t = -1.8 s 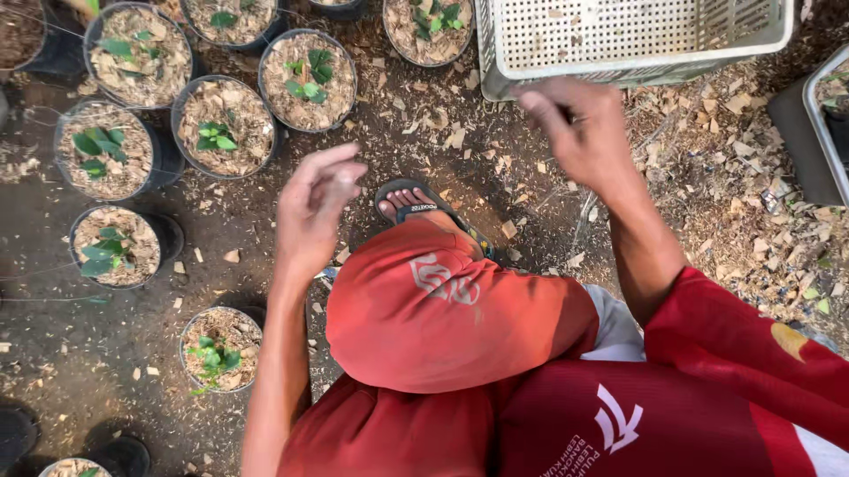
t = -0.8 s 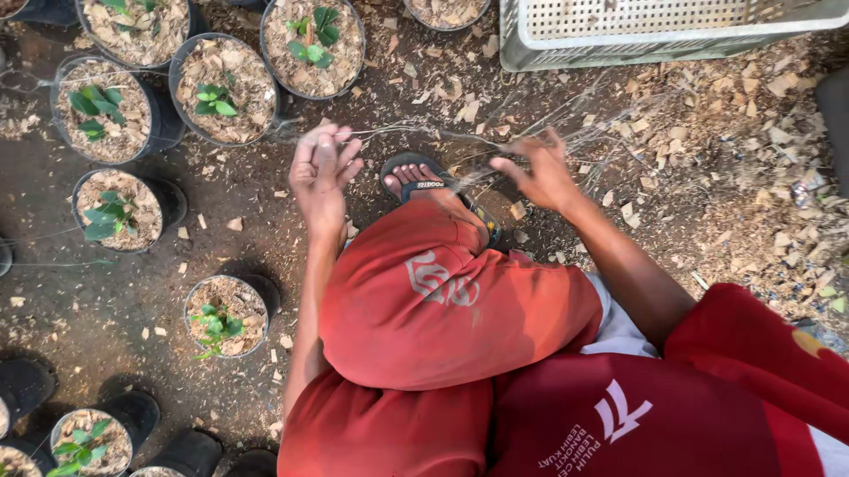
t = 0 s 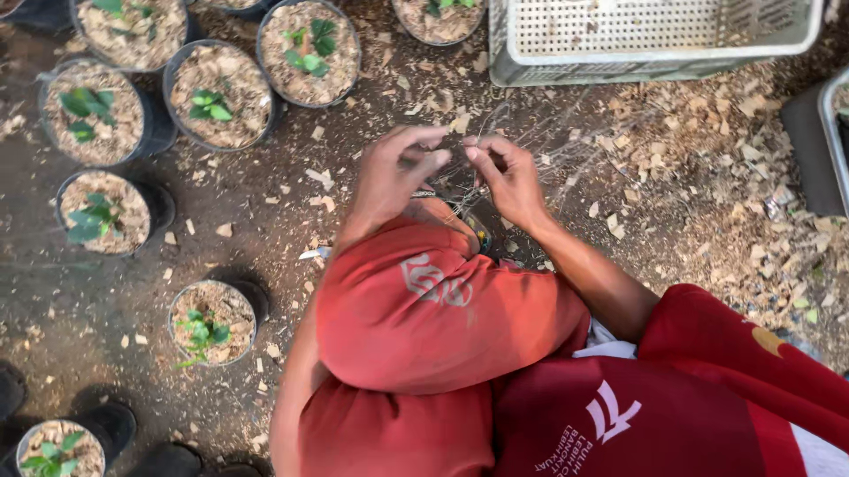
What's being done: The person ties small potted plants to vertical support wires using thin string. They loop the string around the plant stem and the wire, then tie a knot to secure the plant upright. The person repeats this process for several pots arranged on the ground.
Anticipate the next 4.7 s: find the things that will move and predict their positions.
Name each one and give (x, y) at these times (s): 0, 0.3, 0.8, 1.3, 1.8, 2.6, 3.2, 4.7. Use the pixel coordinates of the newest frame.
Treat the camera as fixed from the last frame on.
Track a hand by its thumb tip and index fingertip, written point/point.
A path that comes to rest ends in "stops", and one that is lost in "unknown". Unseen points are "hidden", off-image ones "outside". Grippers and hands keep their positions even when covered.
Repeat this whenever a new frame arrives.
bunch of thin wire strands: (467, 148) (469, 149) (351, 111) (256, 145) (236, 186) (180, 402) (113, 409) (172, 449)
left hand: (440, 156)/(439, 132) (465, 145)/(469, 131) (266, 93)/(261, 78) (154, 167)/(155, 157) (131, 226)/(123, 216) outside (125, 399)/(109, 356) outside/(98, 463)
right hand: (472, 153)/(469, 156) (453, 164)/(446, 155) (465, 170)/(460, 143) (518, 186)/(521, 176) (471, 154)/(468, 143) (255, 298)/(251, 313) (193, 303)/(213, 311) (255, 399)/(271, 404)

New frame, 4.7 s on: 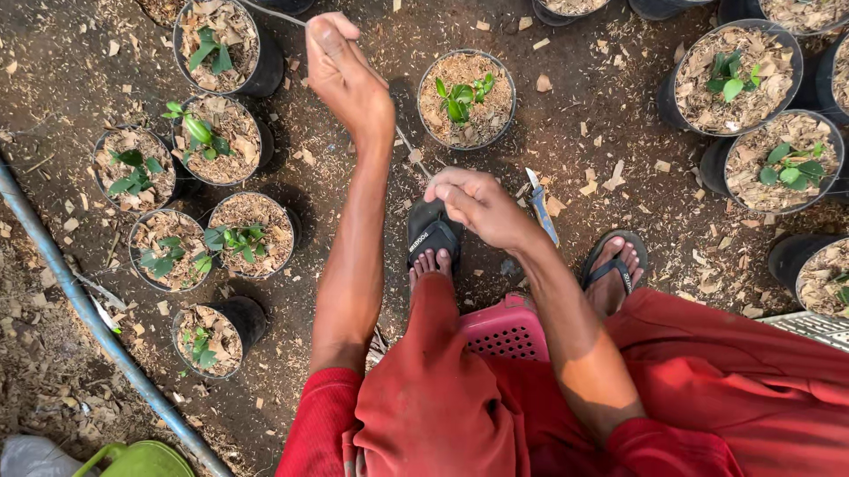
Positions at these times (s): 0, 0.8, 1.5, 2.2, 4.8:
bunch of thin wire strands: (378, 113) (476, 73) (441, 90) (431, 90) (399, 118)
left hand: (313, 28)/(351, 30) (469, 79)/(492, 75) (419, 65)/(439, 60) (412, 77)/(441, 75) unknown
right hand: (441, 189)/(429, 202) (512, 166)/(490, 161) (499, 191)/(476, 194) (478, 189)/(479, 181) (457, 235)/(445, 228)

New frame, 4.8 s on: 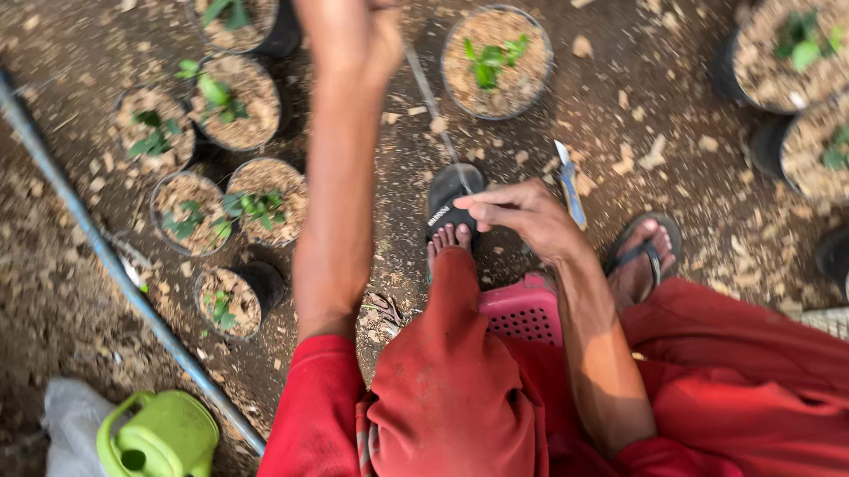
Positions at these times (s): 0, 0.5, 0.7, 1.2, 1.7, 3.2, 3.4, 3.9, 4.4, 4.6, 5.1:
bunch of thin wire strands: (422, 82) (441, 40) (428, 55) outside (441, 33) (453, 66) (453, 63) (459, 65) (475, 70) stops
right hand: (478, 211)/(465, 204) (489, 156)/(485, 152) (491, 147)/(487, 149) (494, 130)/(482, 138) (486, 141)/(473, 145) (498, 149)/(485, 139) (489, 148)/(480, 132) (491, 149)/(486, 137) (492, 161)/(482, 153) (493, 153)/(481, 147) (480, 152)/(473, 153)

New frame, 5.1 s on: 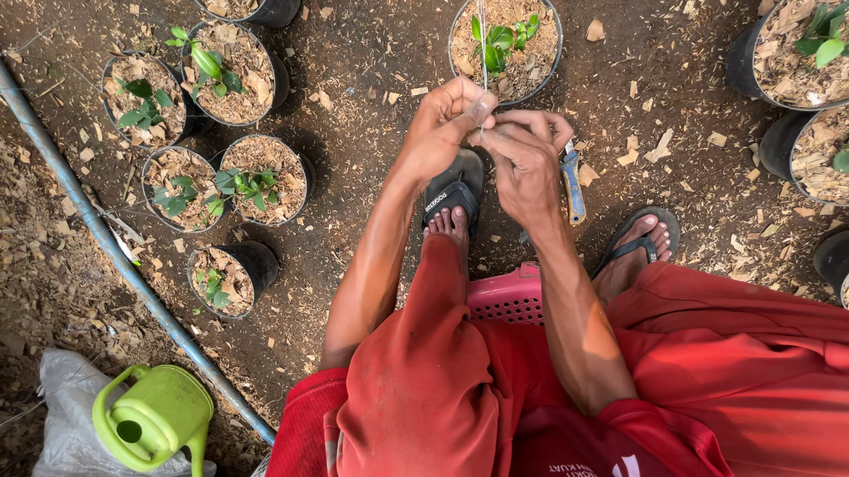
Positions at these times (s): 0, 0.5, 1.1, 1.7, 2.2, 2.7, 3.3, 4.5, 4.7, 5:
bunch of thin wire strands: (483, 56) (477, 37) (462, 37) (513, 59) (518, 63) (527, 95) (508, 77) (511, 103) (512, 102) (495, 95)
left hand: (491, 102)/(490, 111) outside (463, 5)/outside (523, 102)/(537, 65) (514, 102)/(528, 87) (515, 123)/(517, 102) (502, 112)/(505, 96) (493, 120)/(498, 114) (493, 119)/(500, 110) (492, 118)/(499, 105)
right hand: (483, 140)/(476, 140) (476, 152)/(462, 150) (489, 156)/(474, 143) (514, 127)/(509, 120) (522, 129)/(523, 131) (529, 133)/(526, 125) (514, 142)/(517, 140) (520, 137)/(524, 138) (517, 138)/(521, 137) (516, 148)/(509, 137)

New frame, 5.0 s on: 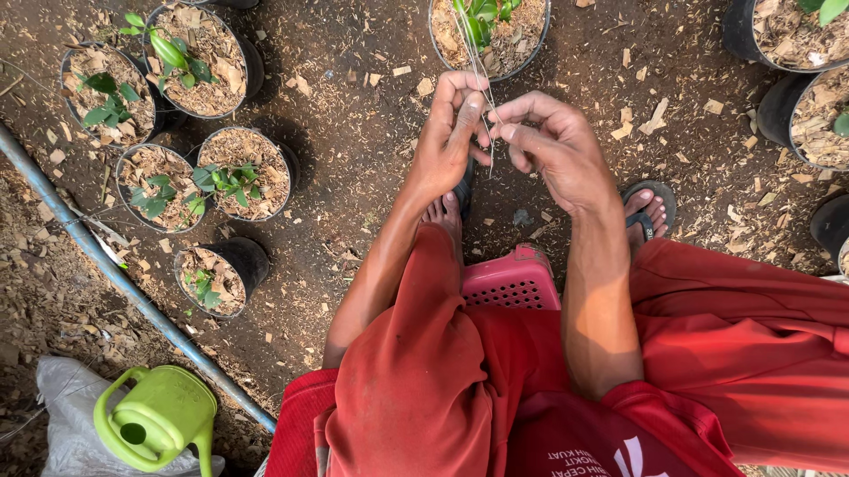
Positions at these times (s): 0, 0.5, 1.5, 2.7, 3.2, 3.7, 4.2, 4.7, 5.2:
bunch of thin wire strands: (480, 73) (515, 77) (543, 70) (542, 77) (536, 64) (491, 59) (493, 72) (490, 70) (465, 78)
left hand: (479, 97)/(485, 83) (497, 140)/(491, 100) (483, 143)/(465, 133) (481, 158)/(436, 102) (492, 174)/(500, 153) (503, 98)/(487, 57) (470, 46)/(465, 6) (484, 70)/(488, 73) (453, 75)/(494, 81)
right hand: (505, 129)/(497, 118) (502, 136)/(512, 130) (513, 102)/(529, 98) (514, 102)/(519, 102) (524, 107)/(523, 105) (502, 125)/(506, 123) (490, 150)/(485, 143) (484, 154)/(486, 146) (480, 137)/(480, 136)

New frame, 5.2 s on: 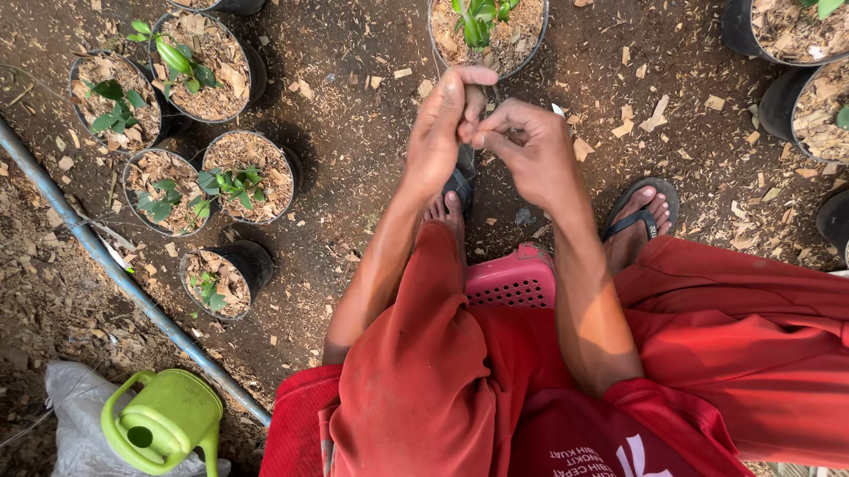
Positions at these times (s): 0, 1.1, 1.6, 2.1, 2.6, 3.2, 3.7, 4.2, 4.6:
bunch of thin wire strands: (464, 77) (463, 63) (449, 56) (478, 65) (441, 38) (474, 55) (478, 85) (459, 78) (477, 84)
left hand: (452, 74)/(493, 79) (460, 102)/(458, 100) (444, 109)/(443, 108) (485, 113)/(492, 101) (444, 93)/(447, 80) (467, 99)/(467, 90) (475, 126)/(478, 122) (443, 110)/(445, 115) (457, 132)/(440, 144)
right hand: (480, 135)/(480, 134) (515, 109)/(510, 109) (535, 111)/(524, 111) (479, 155)/(477, 159) (555, 116)/(542, 103) (484, 163)/(484, 155) (476, 159)/(482, 153) (507, 173)/(511, 169) (487, 226)/(486, 225)

